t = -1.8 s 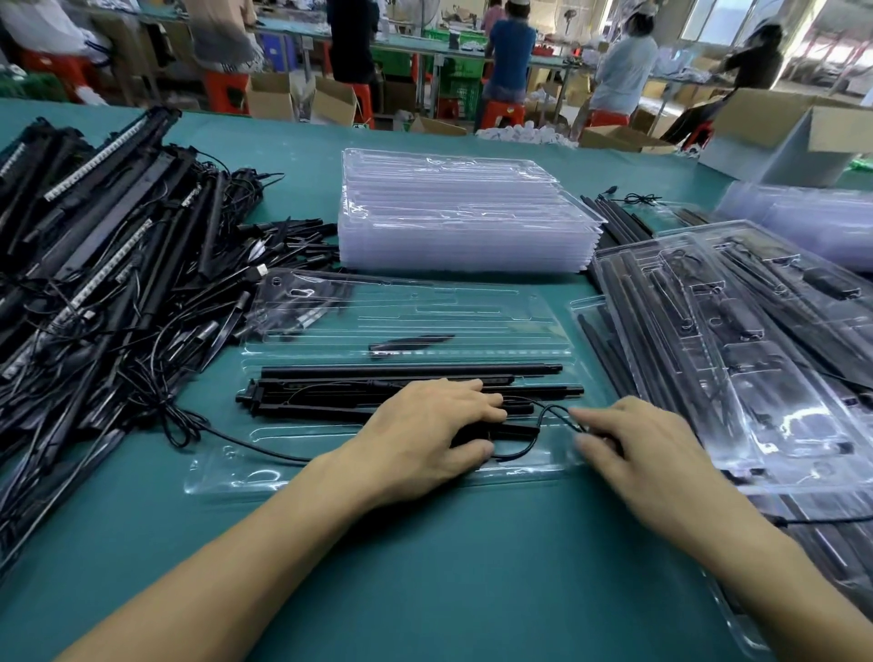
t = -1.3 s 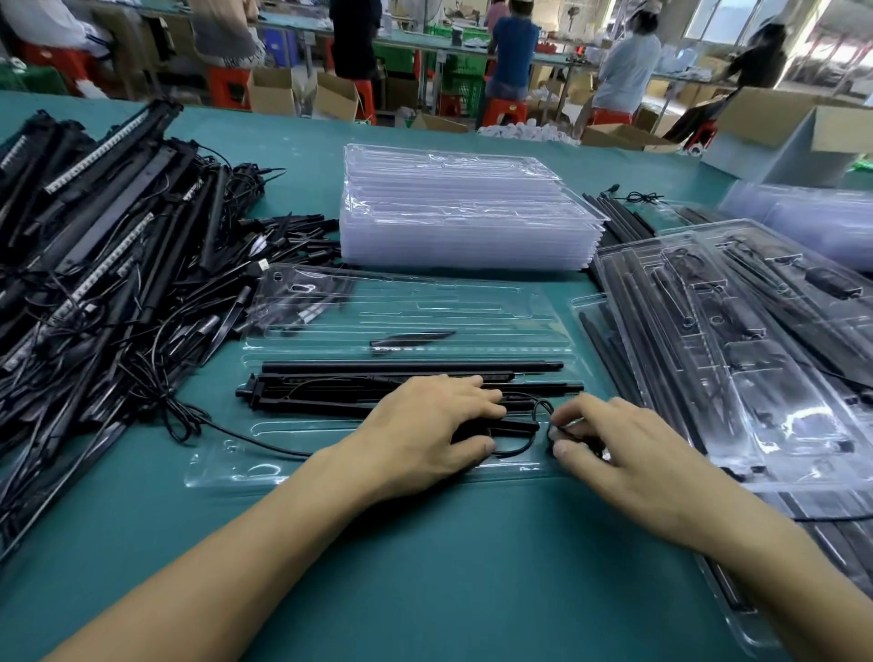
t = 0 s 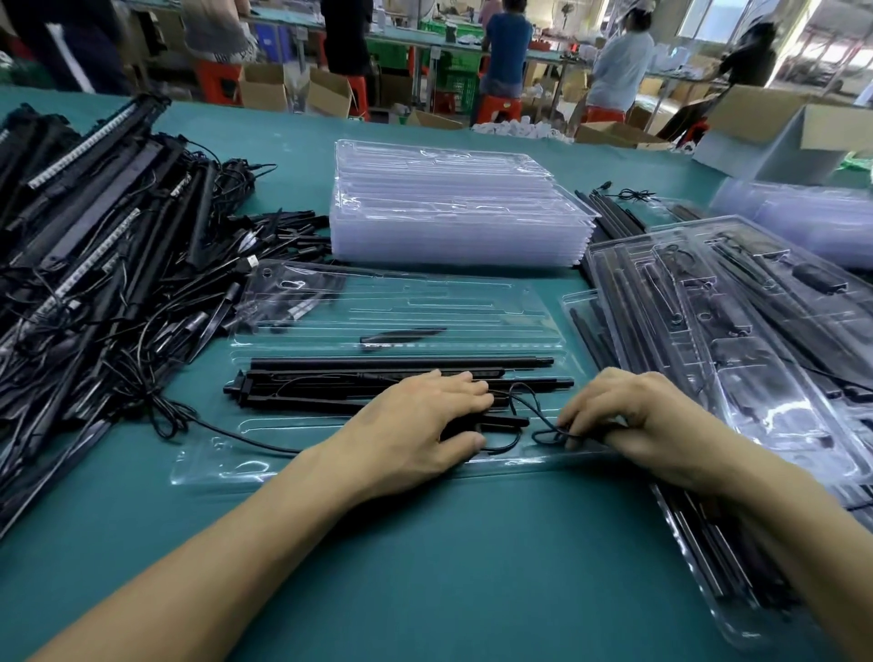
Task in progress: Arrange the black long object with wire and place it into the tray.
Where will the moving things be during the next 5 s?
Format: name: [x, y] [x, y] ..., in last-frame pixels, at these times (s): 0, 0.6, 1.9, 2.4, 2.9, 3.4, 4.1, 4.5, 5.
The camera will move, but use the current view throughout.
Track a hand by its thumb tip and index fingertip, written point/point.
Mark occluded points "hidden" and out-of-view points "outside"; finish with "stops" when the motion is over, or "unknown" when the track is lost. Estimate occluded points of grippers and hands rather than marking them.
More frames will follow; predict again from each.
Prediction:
left hand: [487, 436]/[500, 386] [507, 427]/[509, 400] [506, 416]/[500, 390] [503, 414]/[501, 391] [507, 402]/[498, 401] [497, 393]/[492, 395] [500, 394]/[496, 393] [522, 429]/[540, 398] [502, 408]/[520, 384]
right hand: [606, 435]/[568, 444] [546, 435]/[523, 433] [537, 402]/[539, 406] [539, 395]/[527, 398] [548, 388]/[531, 393] [531, 419]/[528, 394] [550, 446]/[553, 418] [564, 435]/[571, 417] [575, 431]/[546, 423]

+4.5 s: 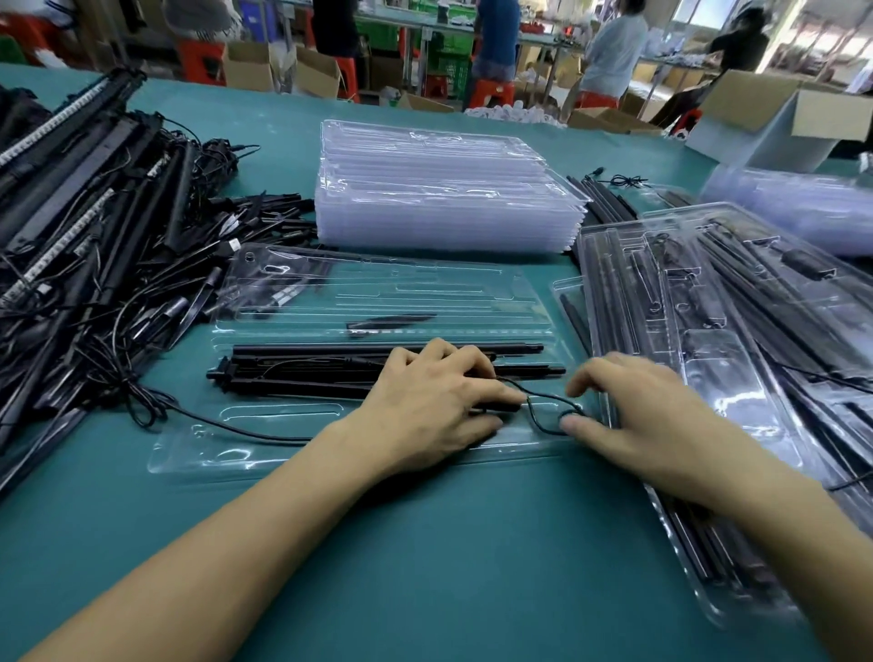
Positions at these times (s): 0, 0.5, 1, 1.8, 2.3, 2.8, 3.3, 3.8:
left hand: [511, 415]/[529, 383] [491, 394]/[509, 370] [491, 397]/[506, 341] [493, 396]/[494, 389] [495, 392]/[496, 390] [495, 394]/[495, 392] [524, 433]/[490, 397] [511, 426]/[495, 394]
right hand: [553, 420]/[561, 402] [564, 416]/[535, 408] [517, 418]/[520, 335] [535, 422]/[504, 421] [580, 429]/[546, 434] [535, 425]/[527, 410] [534, 420]/[530, 420] [519, 421]/[530, 418]

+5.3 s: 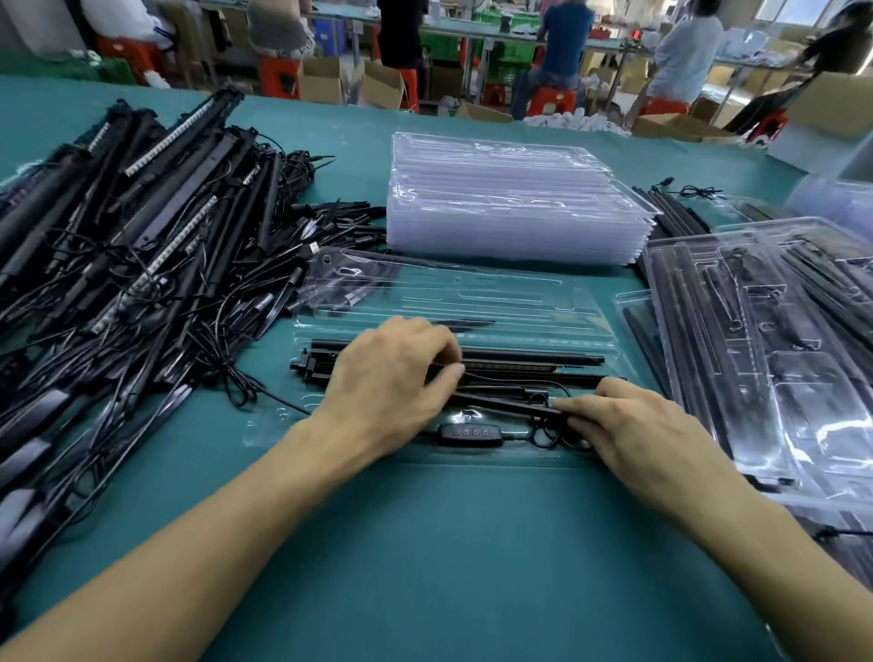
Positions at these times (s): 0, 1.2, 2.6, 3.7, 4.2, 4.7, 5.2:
clear plastic clamshell tray: [447, 366] [443, 362] [456, 393] stops
left hand: [460, 362]/[451, 363] [275, 318]/[269, 325] [343, 388]/[410, 374] [470, 445]/[456, 417] [475, 447]/[459, 416] stops
right hand: [565, 415]/[544, 395] [565, 412]/[546, 395] [571, 443]/[573, 407] [624, 452]/[619, 414] [612, 461]/[614, 417] [616, 456]/[618, 418] [618, 455]/[615, 415]

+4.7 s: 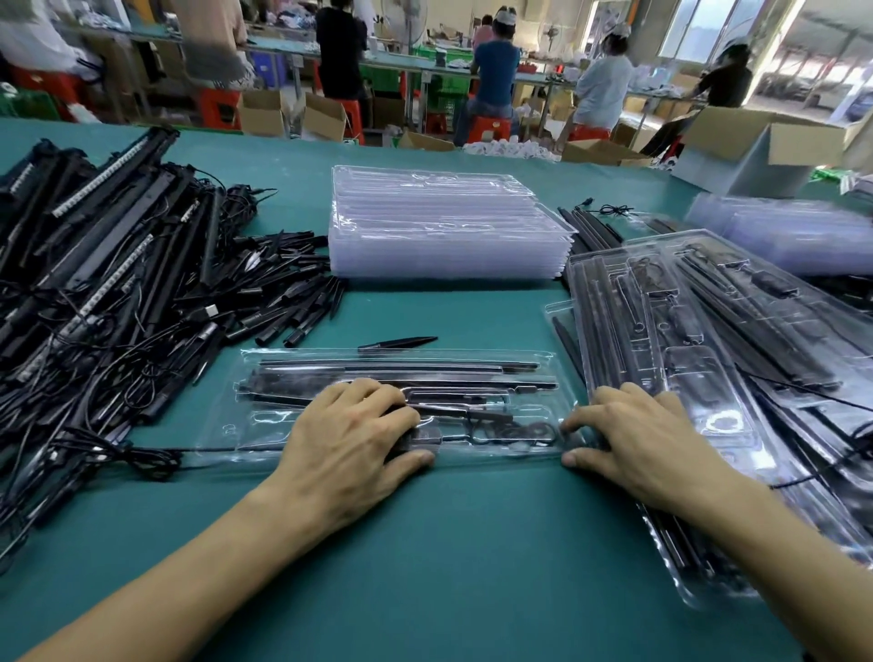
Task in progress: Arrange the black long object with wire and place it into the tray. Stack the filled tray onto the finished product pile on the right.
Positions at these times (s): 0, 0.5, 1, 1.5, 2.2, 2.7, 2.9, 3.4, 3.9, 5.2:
black LED light bar with wire: [402, 388] [402, 388] [402, 388] [402, 388] [402, 388] [402, 388] [402, 388] [399, 385] [403, 335] [477, 176]
clear plastic clamshell tray: [400, 405] [403, 405] [401, 402] [400, 402] [393, 402] [396, 403] [398, 397] [391, 393] [396, 342] [504, 117]
clear tray packed with a black lamp: [664, 355] [664, 355] [664, 355] [692, 327] [654, 348] stops
left hand: [430, 450]/[406, 430] [427, 453]/[404, 427] [427, 456]/[405, 429] [422, 452]/[391, 427] [425, 457]/[394, 428] [419, 443]/[381, 438] [424, 444]/[389, 429] [414, 446]/[392, 422] [336, 342]/[280, 268] [434, 297]/[437, 323]
right hand: [549, 449]/[551, 415] [550, 447]/[548, 412] [551, 447]/[555, 418] [618, 409]/[627, 412] [431, 417]/[394, 405] [426, 428]/[414, 431] [427, 427]/[407, 427] [481, 380]/[501, 363] [515, 324]/[514, 321] [543, 289]/[527, 293]

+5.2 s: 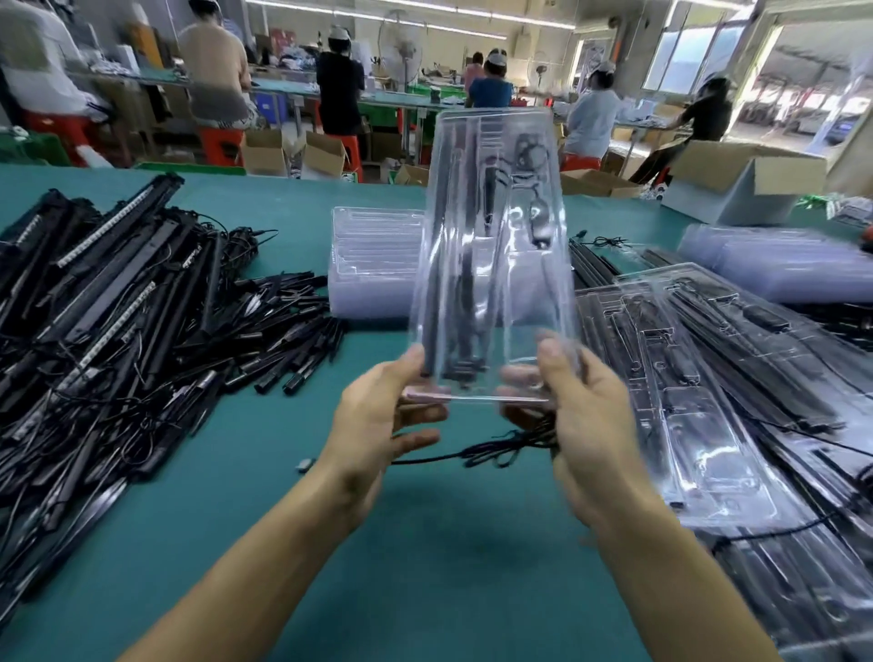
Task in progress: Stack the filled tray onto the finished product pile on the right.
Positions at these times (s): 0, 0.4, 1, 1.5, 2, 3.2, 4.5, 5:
black LED light bar with wire: [471, 257] [675, 313] [670, 333] [700, 342] stops
clear plastic clamshell tray: [491, 257] [696, 310] [695, 332] [720, 347] stops
clear tray packed with a black lamp: [662, 396] [662, 396] [662, 396] [699, 430] [695, 417] [651, 392] [613, 360] [613, 360]
empty clear plastic tray: [402, 243] [402, 243] [402, 243] [402, 243] [402, 243] [402, 243] [439, 252] [428, 260]
left hand: [432, 351]/[436, 374] [396, 408]/[391, 419] [383, 410]/[382, 419] [388, 413]/[386, 424] [362, 406]/[359, 420] [356, 305]/[358, 296] [358, 309]/[344, 298] [345, 316]/[322, 292]
right hand: [540, 341]/[524, 343] [801, 319]/[770, 349] [793, 368]/[794, 359] [647, 354]/[643, 331] [661, 377]/[677, 366] [555, 411]/[561, 372] [391, 302]/[384, 285] [372, 303]/[375, 306]

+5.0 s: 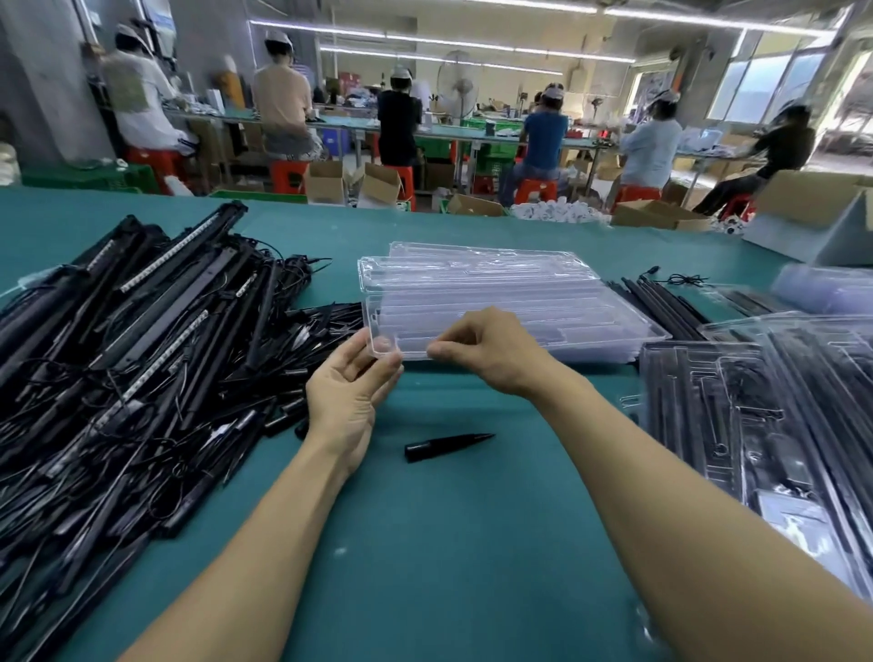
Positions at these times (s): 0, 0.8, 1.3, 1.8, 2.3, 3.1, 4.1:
empty clear plastic tray: [502, 308] [518, 311] [527, 317] [532, 330] [501, 310] [469, 369] [450, 374]
empty clear plastic tray: [502, 304] [517, 307] [526, 312] [530, 323] [507, 266] [481, 318] [474, 348]
left hand: [396, 360]/[373, 330] [401, 359]/[379, 336] [424, 366]/[385, 336] [417, 360]/[424, 367] [380, 362]/[385, 365] [343, 354]/[354, 351] [316, 395]/[237, 345]
right hand: [427, 348]/[429, 350] [432, 336]/[446, 353] [433, 351]/[442, 363] [437, 323]/[443, 341] [519, 184]/[517, 203] [497, 279]/[513, 288] [442, 358]/[424, 365]

